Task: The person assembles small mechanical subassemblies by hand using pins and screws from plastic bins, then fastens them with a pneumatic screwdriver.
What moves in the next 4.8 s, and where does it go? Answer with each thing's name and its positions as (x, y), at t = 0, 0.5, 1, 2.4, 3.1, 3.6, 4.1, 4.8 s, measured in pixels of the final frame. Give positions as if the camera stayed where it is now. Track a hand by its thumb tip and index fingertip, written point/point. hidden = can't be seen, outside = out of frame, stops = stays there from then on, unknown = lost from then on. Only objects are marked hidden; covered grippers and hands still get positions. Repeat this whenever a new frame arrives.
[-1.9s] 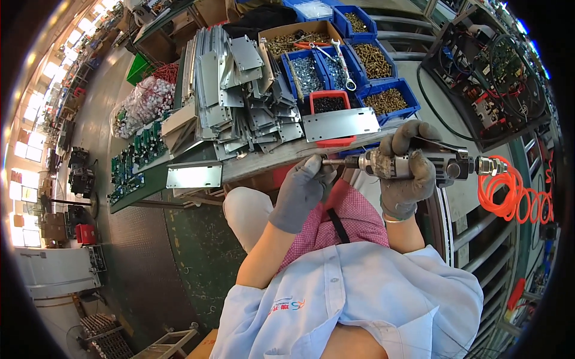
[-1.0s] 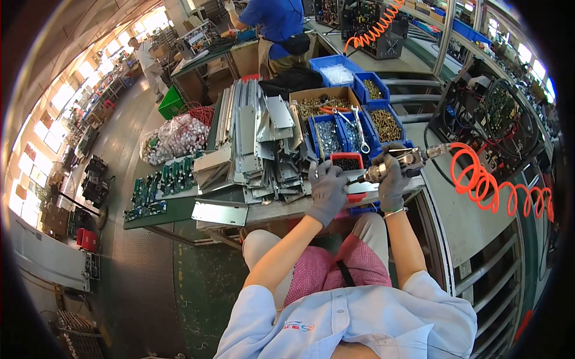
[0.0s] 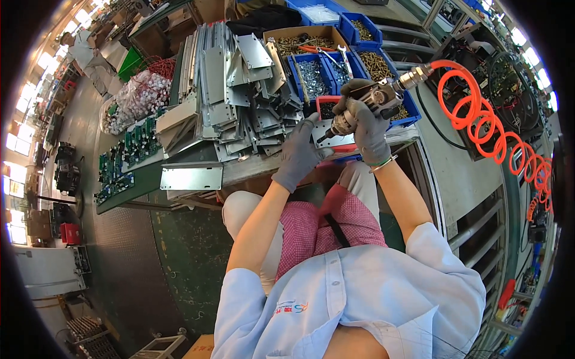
pneumatic screwdriver with orange coiled hose: (371, 103) (329, 91) (357, 105) (357, 113) (369, 114) (370, 118) (369, 117) (387, 135)
flat metal plate with holes: (341, 135) (350, 127) (335, 131) (216, 62) stops
flat metal plate with holes: (191, 178) (191, 178) (191, 178) (191, 178) (191, 178) (194, 179) (194, 178) (296, 102)
left hand: (331, 153)/(317, 114) (332, 154)/(316, 129) (331, 150)/(318, 121) (253, 123)/(230, 115) (198, 146)/(180, 142) (185, 194)/(187, 160) (174, 175)/(179, 170) (274, 126)/(281, 108)
right hand: (353, 102)/(350, 90) (308, 110)/(304, 98) (321, 112)/(318, 97) (357, 98)/(353, 101) (373, 102)/(369, 99) (374, 106)/(371, 103) (374, 102)/(370, 101) (390, 123)/(386, 110)

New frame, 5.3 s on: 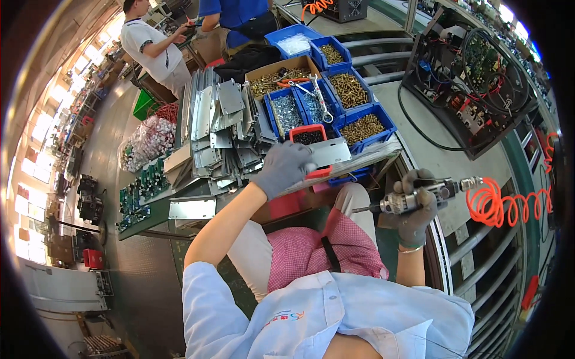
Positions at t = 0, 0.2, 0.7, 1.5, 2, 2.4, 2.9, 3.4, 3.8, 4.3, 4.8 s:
pneumatic screwdriver with orange coiled hose: (420, 197) (423, 210) (438, 214) (433, 214) (438, 216) (431, 206) (414, 195) (411, 192) (411, 187) (404, 164) (373, 115)
flat metal plate with holes: (316, 157) (309, 147) stops
left hand: (309, 165)/(311, 153) (305, 124)/(305, 115) (291, 117)/(288, 116) (268, 94)/(269, 99) (276, 88)/(285, 87) (275, 100)/(282, 95) (324, 180)/(333, 177) (322, 183)/(330, 191) (324, 177)/(330, 183) (319, 168)/(325, 170) (330, 146)/(329, 142)
right hand: (425, 191)/(422, 170) (423, 210)/(422, 185) (432, 216)/(437, 188) (427, 214)/(433, 185) (432, 217)/(438, 187) (425, 211)/(430, 176) (405, 196)/(412, 162) (404, 192)/(408, 160) (404, 183)/(407, 156) (403, 155)/(398, 135) (364, 107)/(368, 101)

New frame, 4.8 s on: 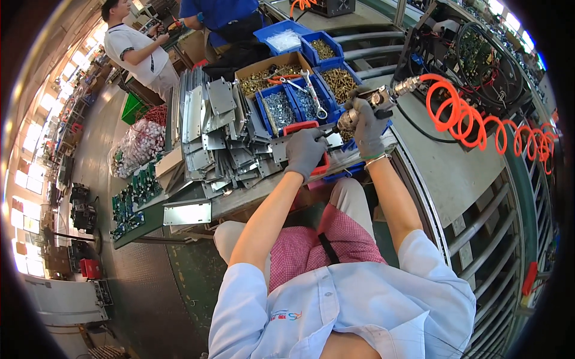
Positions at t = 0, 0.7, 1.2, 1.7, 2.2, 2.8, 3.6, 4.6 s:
pneumatic screwdriver with orange coiled hose: (368, 108) (336, 81) (392, 167) (419, 202) (417, 207) (404, 198) (324, 173) (313, 165)
left hand: (324, 141)/(322, 136) (320, 140)/(318, 135) (305, 141)/(315, 131) (306, 176)/(315, 170) (304, 177)/(315, 179) (308, 182)/(317, 181) (276, 192)/(288, 190) (261, 203)/(272, 201)
right hand: (359, 100)/(362, 93) (319, 84)/(328, 87) (350, 154)/(356, 140) (393, 203)/(404, 172) (390, 205)/(409, 176) (395, 199)/(398, 164) (328, 178)/(329, 149) (324, 162)/(317, 145)

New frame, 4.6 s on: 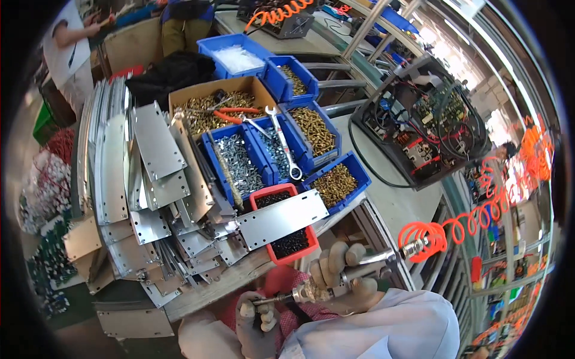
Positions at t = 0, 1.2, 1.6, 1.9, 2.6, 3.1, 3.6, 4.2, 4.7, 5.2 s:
pneumatic screwdriver with orange coiled hose: (349, 274) (408, 213) (378, 178) (386, 172) (372, 158) (442, 263) (428, 276) (431, 275) (419, 261) (413, 252)
flat metal plate with holes: (282, 219) (291, 215) (279, 215) (276, 211) (280, 210) (294, 222) stops
left hand: (241, 303)/(250, 295) (311, 224)/(309, 218) (300, 206)/(300, 208) (283, 196)/(285, 200) (285, 195)/(289, 196) (298, 251)/(302, 237) (293, 277)/(298, 263) (301, 277)/(306, 271) (311, 289)/(311, 285) (297, 274)/(303, 272)
right hand: (362, 268)/(351, 247) (404, 201)/(405, 185) (363, 175)/(363, 161) (367, 180)/(365, 166) (354, 176)/(348, 165) (430, 266)/(443, 239) (418, 285)/(422, 254) (421, 282)/(427, 255) (419, 260)/(416, 236) (417, 247)/(410, 223)

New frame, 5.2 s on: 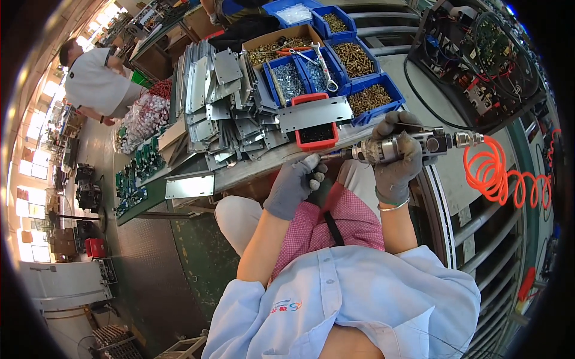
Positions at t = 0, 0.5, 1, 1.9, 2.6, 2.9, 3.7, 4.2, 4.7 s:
pneumatic screwdriver with orange coiled hose: (409, 146) (400, 117) (379, 90) (330, 82) (276, 65) (272, 66) (355, 143) (349, 147) (349, 123)
flat metal plate with holes: (314, 114) (314, 114) (316, 115) (301, 116) (303, 117) (302, 118) (293, 113) stops
left hand: (311, 155)/(320, 158) (315, 122)/(318, 127) (321, 112)/(320, 110) (296, 125)/(297, 141) (300, 129)/(297, 143) (301, 128)/(297, 142) (289, 148)/(302, 146) (281, 139)/(294, 145) (286, 133)/(293, 131)
right hand: (408, 138)/(403, 114) (402, 105)/(398, 87) (369, 82)/(371, 72) (316, 78)/(313, 67) (262, 79)/(259, 73) (258, 79)/(256, 74) (333, 138)/(336, 111) (332, 139)/(339, 114) (336, 115)/(337, 92)

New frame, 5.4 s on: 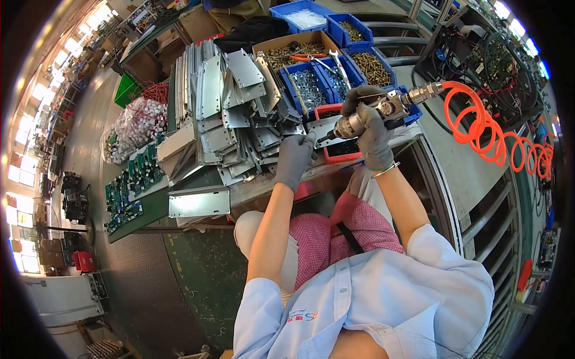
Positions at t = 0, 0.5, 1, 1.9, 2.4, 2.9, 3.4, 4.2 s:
pneumatic screwdriver with orange coiled hose: (377, 111) (331, 100) (398, 126) (470, 200) (464, 197) (463, 203) (460, 202) (435, 209)
flat metal plate with holes: (340, 128) (346, 128) (342, 132) (209, 92) stops
flat metal plate with holes: (199, 203) (199, 203) (199, 203) (199, 203) (199, 203) (201, 205) (298, 158) (363, 139)
left hand: (314, 135)/(312, 147) (314, 135)/(317, 147) (317, 136)/(316, 150) (195, 116)/(200, 128) (182, 208)/(191, 222) (185, 202)/(192, 212) (264, 162)/(268, 176) (341, 216)/(347, 207)
right hand: (364, 106)/(359, 93) (308, 112)/(305, 104) (365, 125)/(360, 95) (463, 202)/(470, 171) (463, 198)/(465, 168) (462, 205)/(465, 174) (460, 202)/(462, 173) (422, 220)/(421, 193)

